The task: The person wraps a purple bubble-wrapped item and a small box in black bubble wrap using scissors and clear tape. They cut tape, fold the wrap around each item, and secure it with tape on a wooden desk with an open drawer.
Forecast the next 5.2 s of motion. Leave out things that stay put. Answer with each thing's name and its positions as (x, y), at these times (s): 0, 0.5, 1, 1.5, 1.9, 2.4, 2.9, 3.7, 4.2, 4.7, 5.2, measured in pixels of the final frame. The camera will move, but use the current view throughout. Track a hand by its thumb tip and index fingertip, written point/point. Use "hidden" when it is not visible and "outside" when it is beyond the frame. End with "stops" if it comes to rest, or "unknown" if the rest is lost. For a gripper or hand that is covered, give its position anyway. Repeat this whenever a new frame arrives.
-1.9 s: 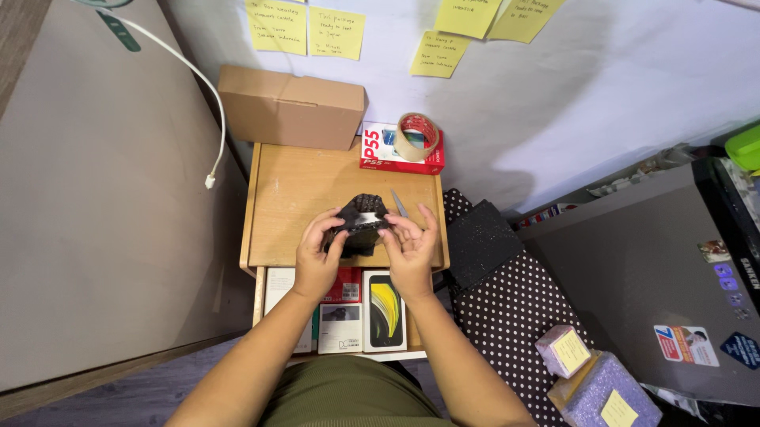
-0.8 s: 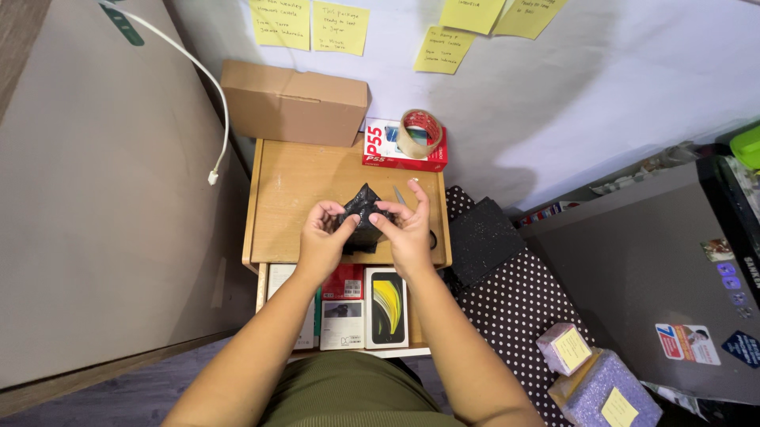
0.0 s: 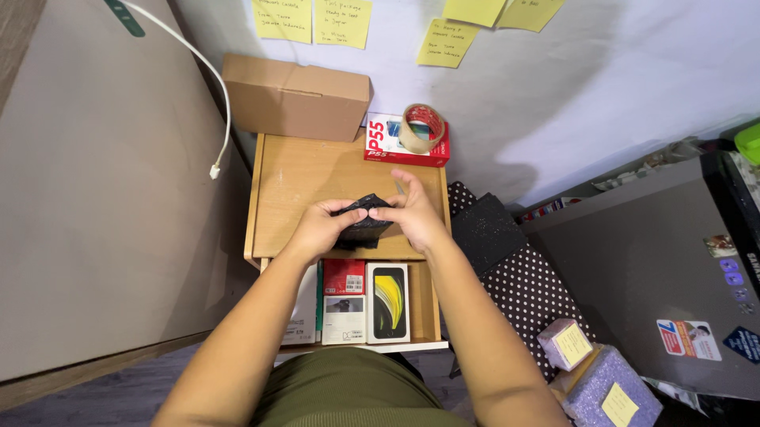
small box in black bubble wrap: (362, 222) (359, 225) (357, 224) (362, 218) (364, 213) (365, 214) (366, 216) (363, 215) (361, 233) (360, 239) (364, 211)
left hand: (362, 212)/(365, 208) (359, 225)/(362, 210) (361, 229)/(363, 214) (362, 220)/(356, 211) (365, 219)/(356, 212) (368, 224)/(362, 209) (369, 228)/(365, 212) (370, 214)/(363, 204) (354, 201)/(351, 194) (346, 202)/(348, 198) (310, 196)/(319, 191)
right hand: (375, 214)/(392, 174) (374, 214)/(389, 164) (377, 230)/(388, 203) (401, 226)/(397, 226) (386, 227)/(372, 232) (379, 224)/(363, 220) (376, 221)/(364, 216) (373, 219)/(366, 222) (362, 211)/(360, 201) (367, 212)/(363, 205) (385, 232)/(405, 208)

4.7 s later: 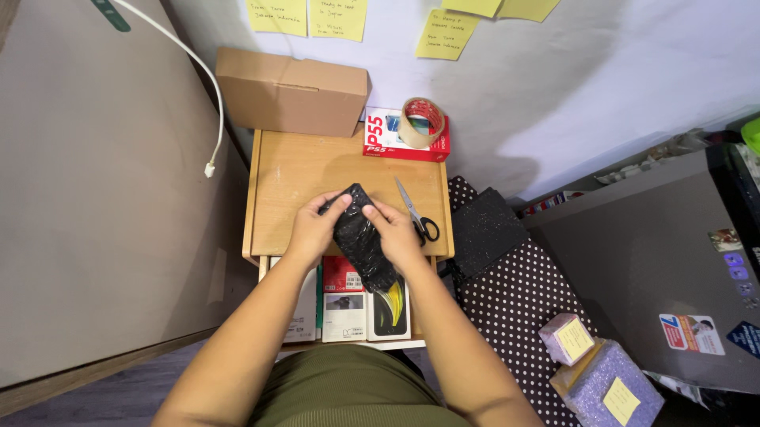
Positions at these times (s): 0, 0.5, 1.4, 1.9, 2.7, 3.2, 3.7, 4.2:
small box in black bubble wrap: (361, 236) (364, 208) (370, 223) (373, 220) (380, 218) (376, 211) stops
left hand: (346, 199)/(348, 194) (310, 193)/(319, 188) (360, 209)/(349, 186) (364, 224)/(354, 193) (361, 231)/(346, 212) (358, 226)/(350, 213) (363, 219)/(364, 210) (364, 217)/(362, 210)
right hand: (367, 209)/(364, 202) (385, 229)/(406, 205) (392, 214)/(389, 208) (384, 230)/(396, 197) (421, 229)/(428, 203) (388, 231)/(399, 207) (389, 218)/(383, 209) (390, 202)/(378, 201)

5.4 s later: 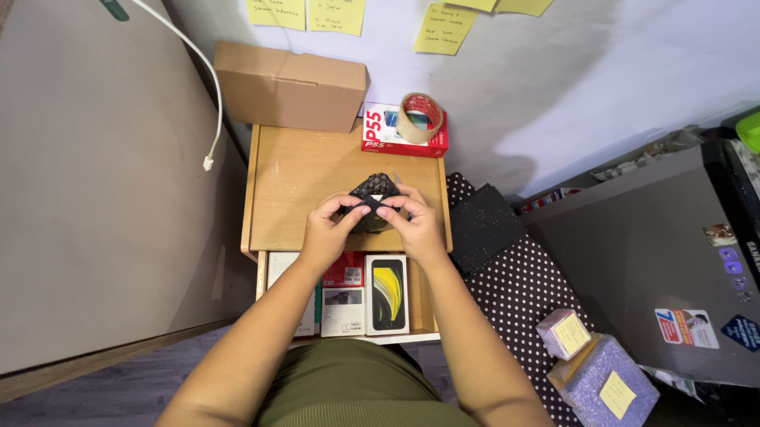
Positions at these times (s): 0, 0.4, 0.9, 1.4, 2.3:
small box in black bubble wrap: (374, 203) (373, 204) (375, 211) stops
left hand: (364, 211)/(361, 206) (365, 206)/(360, 200) (368, 213)/(371, 191) (369, 214)/(370, 206) (363, 220)/(372, 209)

